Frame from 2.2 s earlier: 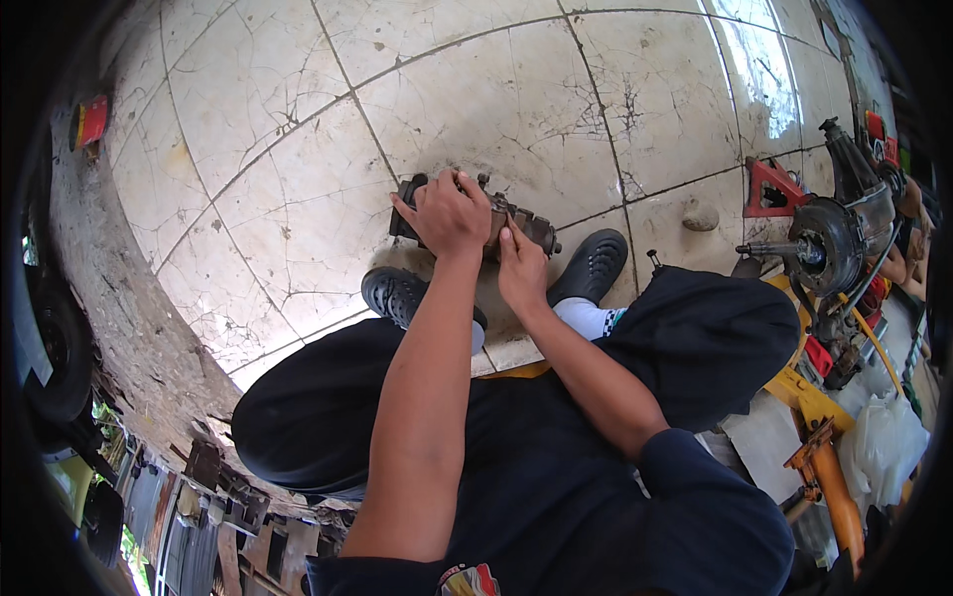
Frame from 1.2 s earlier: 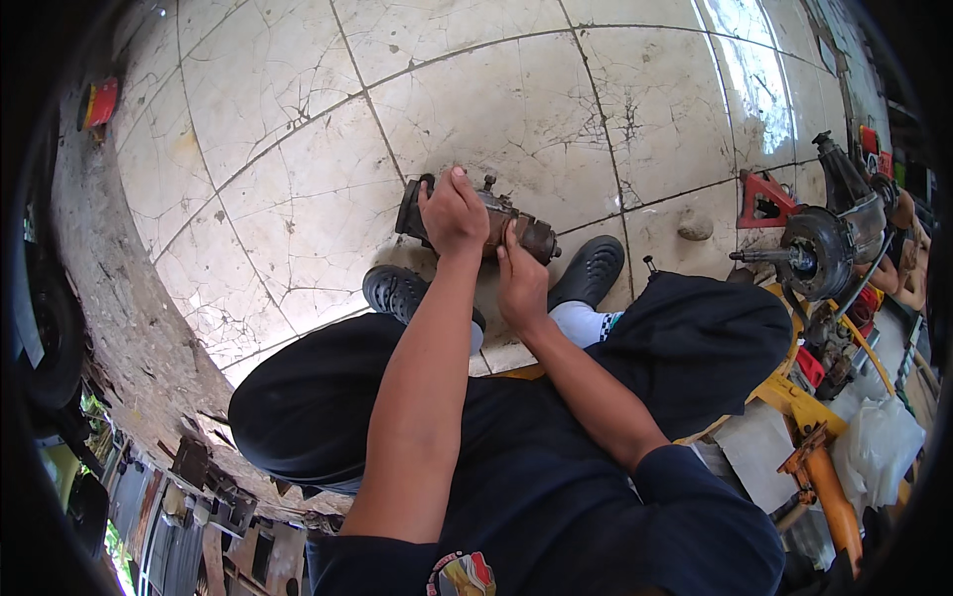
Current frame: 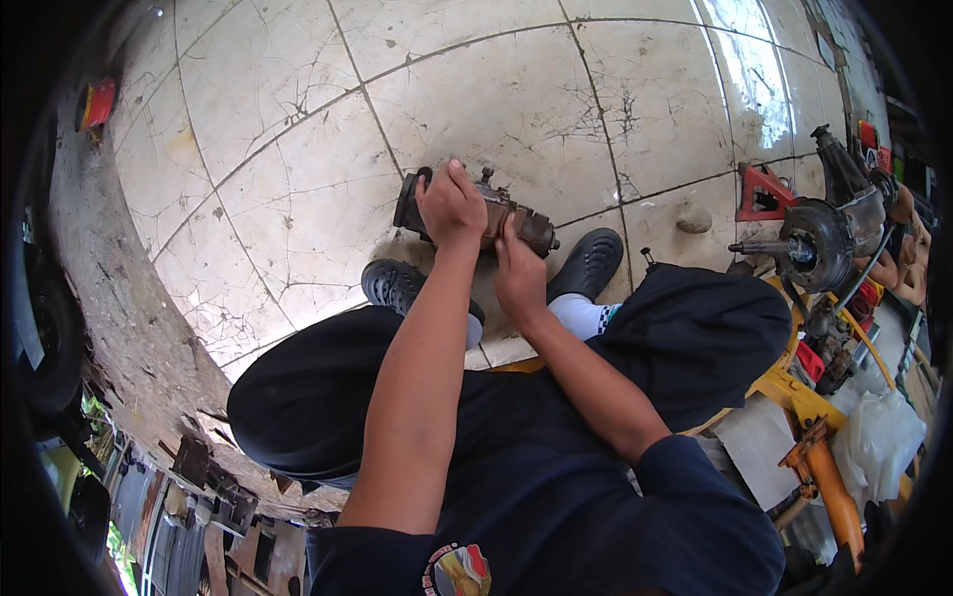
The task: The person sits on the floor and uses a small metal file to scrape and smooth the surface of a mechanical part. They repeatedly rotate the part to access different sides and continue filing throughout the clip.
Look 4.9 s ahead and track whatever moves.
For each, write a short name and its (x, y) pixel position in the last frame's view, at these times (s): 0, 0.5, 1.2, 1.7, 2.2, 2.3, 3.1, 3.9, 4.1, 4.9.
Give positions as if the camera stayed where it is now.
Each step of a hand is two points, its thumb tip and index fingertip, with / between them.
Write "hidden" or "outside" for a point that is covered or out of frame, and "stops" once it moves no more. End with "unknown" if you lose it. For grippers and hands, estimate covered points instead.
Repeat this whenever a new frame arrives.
small flat brown file: (509, 219) (509, 206) (502, 239) (510, 221) (517, 185) (526, 170) (513, 199) (508, 198) (573, 185) (514, 190)
right hand: (497, 251)/(508, 216) (501, 243)/(510, 207) (500, 248)/(508, 217) (507, 230)/(512, 210) (519, 198)/(517, 183) (524, 175)/(521, 155) (527, 225)/(508, 193) (528, 208)/(513, 185) (560, 189)/(563, 173) (504, 190)/(526, 200)

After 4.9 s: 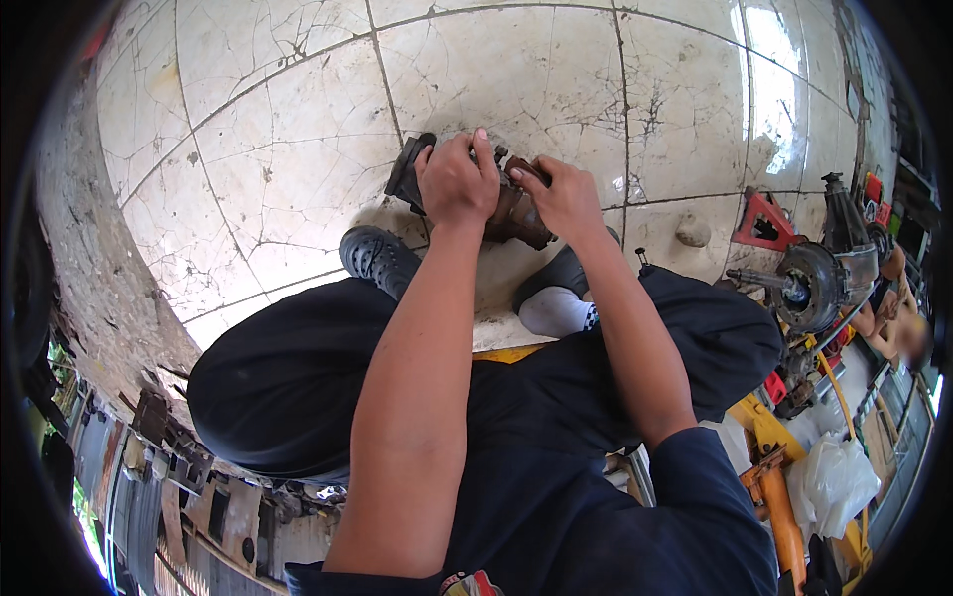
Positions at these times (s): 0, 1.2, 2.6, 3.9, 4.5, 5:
small flat brown file: (526, 170) (520, 167) (517, 162) (521, 189) (561, 190) (515, 142)
left hand: (479, 132)/(473, 144) (477, 130)/(469, 144) (482, 129)/(473, 142) (471, 132)/(472, 142) (472, 130)/(473, 137) (441, 194)/(430, 206)
right hand: (515, 169)/(537, 182) (510, 177)/(532, 185) (508, 164)/(536, 178) (517, 188)/(526, 171) (562, 193)/(566, 193) (508, 148)/(512, 126)

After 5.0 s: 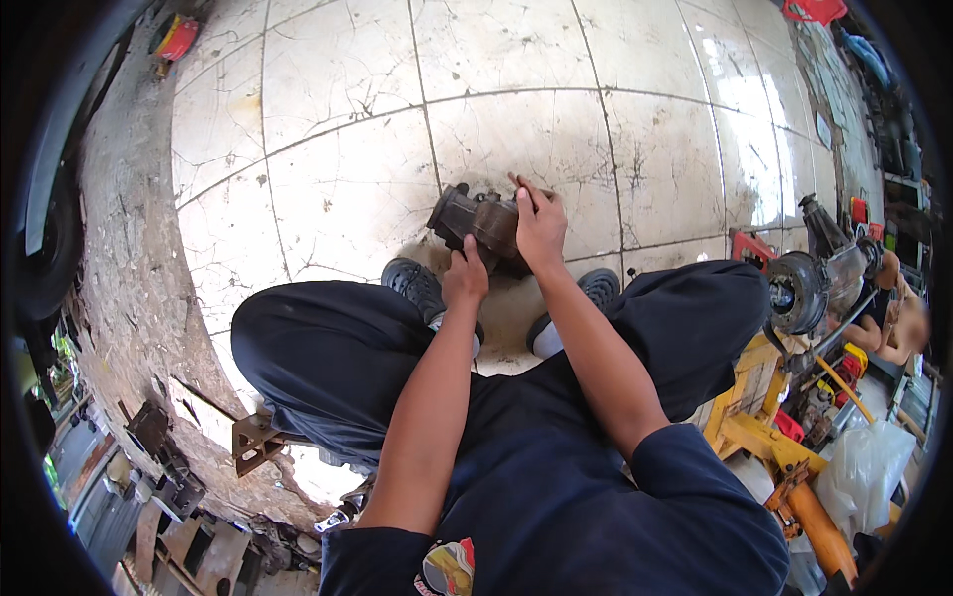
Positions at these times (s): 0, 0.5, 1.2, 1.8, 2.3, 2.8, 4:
rusty metal steering gearbox: (488, 228) (509, 224) (526, 218) stops
small flat brown file: (527, 189) (564, 210) (576, 210) (561, 213) (554, 214) (550, 202) (548, 223)
left hand: (469, 236)/(458, 253) (514, 230)/(488, 247) (509, 214)/(470, 211) (528, 221)/(506, 181) (524, 222)/(503, 181) (526, 227)/(507, 181) (522, 235)/(509, 182)
right hand: (522, 192)/(524, 178) (561, 215)/(563, 201) (559, 211)/(562, 196) (556, 239)/(551, 209) (551, 236)/(549, 208) (554, 228)/(541, 197) (546, 247)/(539, 217)

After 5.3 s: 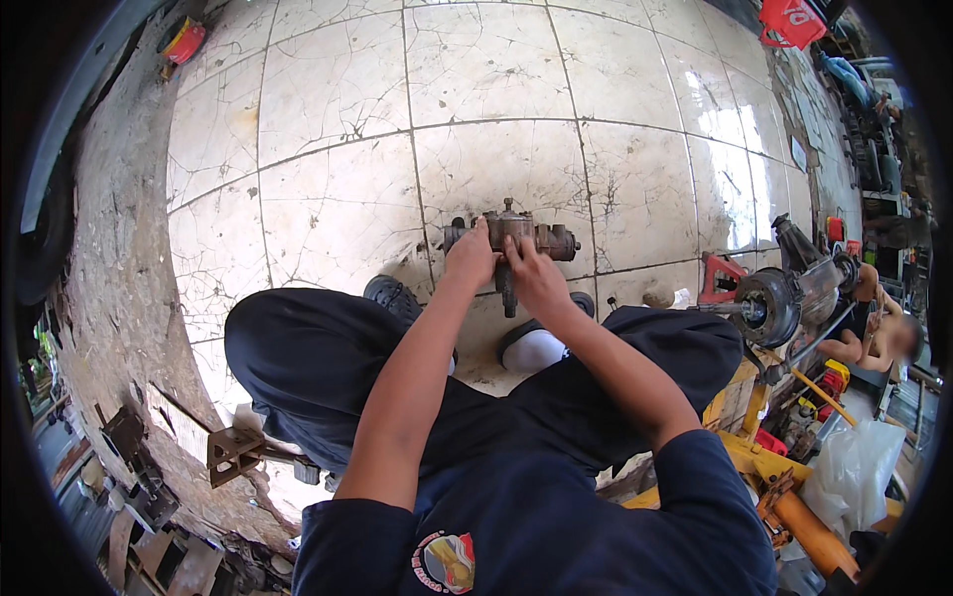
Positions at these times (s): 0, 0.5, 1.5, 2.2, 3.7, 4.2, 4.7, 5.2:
small flat brown file: (517, 241) (520, 228) (539, 231) (531, 239) (535, 247) (544, 232) stops
left hand: (499, 253)/(476, 214) (504, 257)/(476, 216) (502, 256)/(475, 214) (498, 255)/(471, 212) (491, 206)/(489, 214) stops
right hand: (521, 265)/(514, 231) (519, 263)/(511, 231) (538, 255)/(531, 226) (533, 261)/(530, 230) (534, 269)/(527, 237) (534, 241)/(533, 230) (532, 231)/(533, 222) (528, 244)/(528, 233)

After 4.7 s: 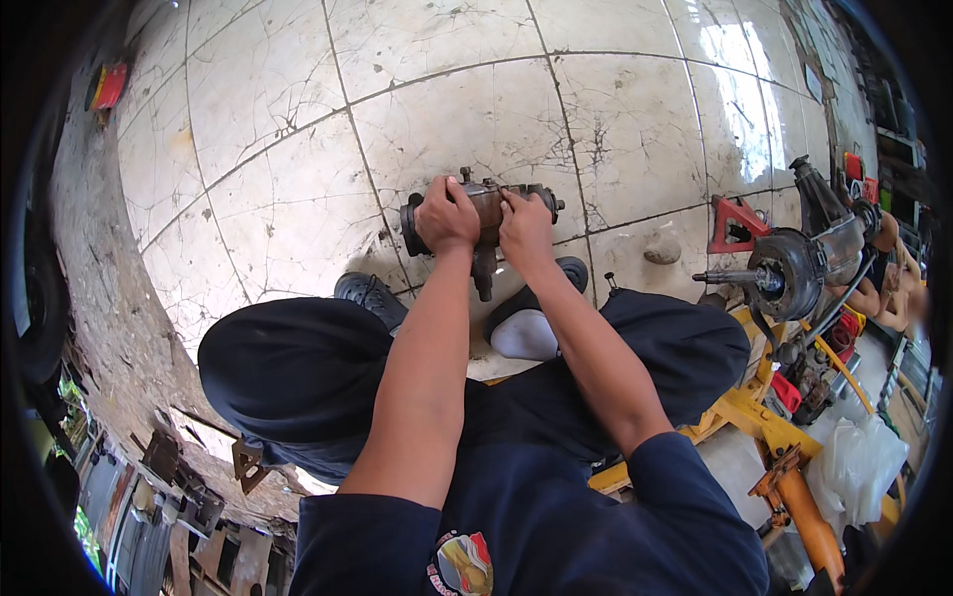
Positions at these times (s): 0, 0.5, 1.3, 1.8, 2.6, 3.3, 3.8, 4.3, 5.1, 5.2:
small flat brown file: (515, 194) (515, 204) (506, 223) (501, 188) (508, 238) (508, 212) (495, 209) (500, 196) (512, 214) (510, 199)
right hand: (504, 204)/(505, 192) (499, 221)/(499, 207) (507, 250)/(492, 213) (506, 215)/(492, 179) (508, 254)/(498, 221) (507, 240)/(492, 204) (499, 234)/(481, 199) (501, 221)/(483, 187) (510, 240)/(498, 207) (510, 226)/(499, 190)

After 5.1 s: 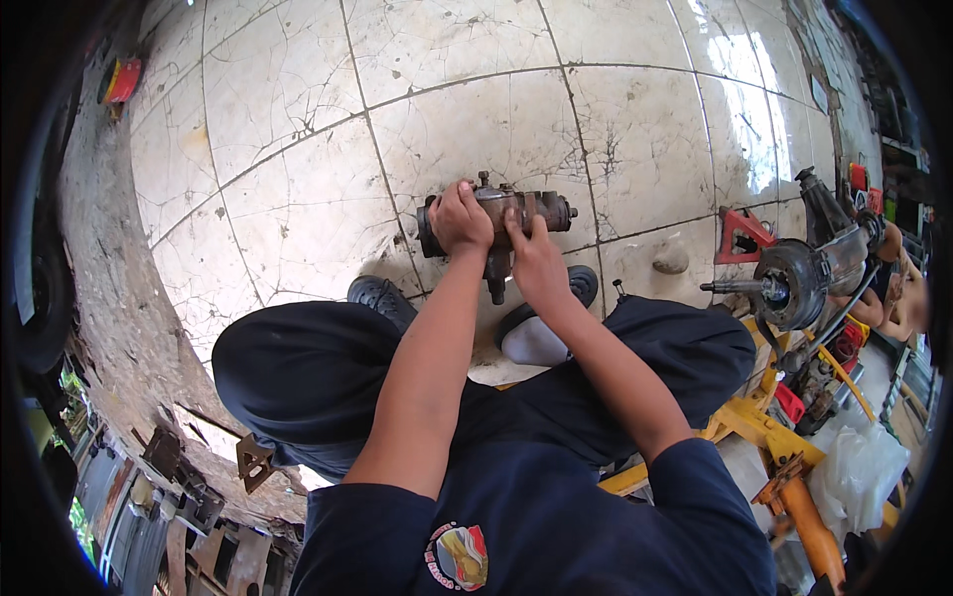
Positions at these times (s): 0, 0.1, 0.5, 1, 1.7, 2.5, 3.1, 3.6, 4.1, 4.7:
small flat brown file: (524, 219) (523, 205) (524, 203) (524, 204) (533, 203) (532, 243) (514, 271) (538, 251) (574, 207) (518, 230)
left hand: (462, 182)/(469, 184) (462, 181)/(470, 184) (463, 180)/(470, 181) (462, 177)/(469, 182) (463, 176)/(469, 180) (465, 172)/(465, 180) (467, 170)/(459, 174) (448, 179)/(440, 186) (462, 244)/(454, 246) (487, 212)/(483, 210)
right hand: (522, 245)/(511, 212) (523, 231)/(513, 196) (524, 232)/(512, 194) (526, 235)/(511, 199) (522, 220)/(517, 193) (522, 246)/(525, 233) (516, 270)/(508, 257) (542, 250)/(533, 243) (580, 215)/(582, 202) (525, 256)/(521, 223)

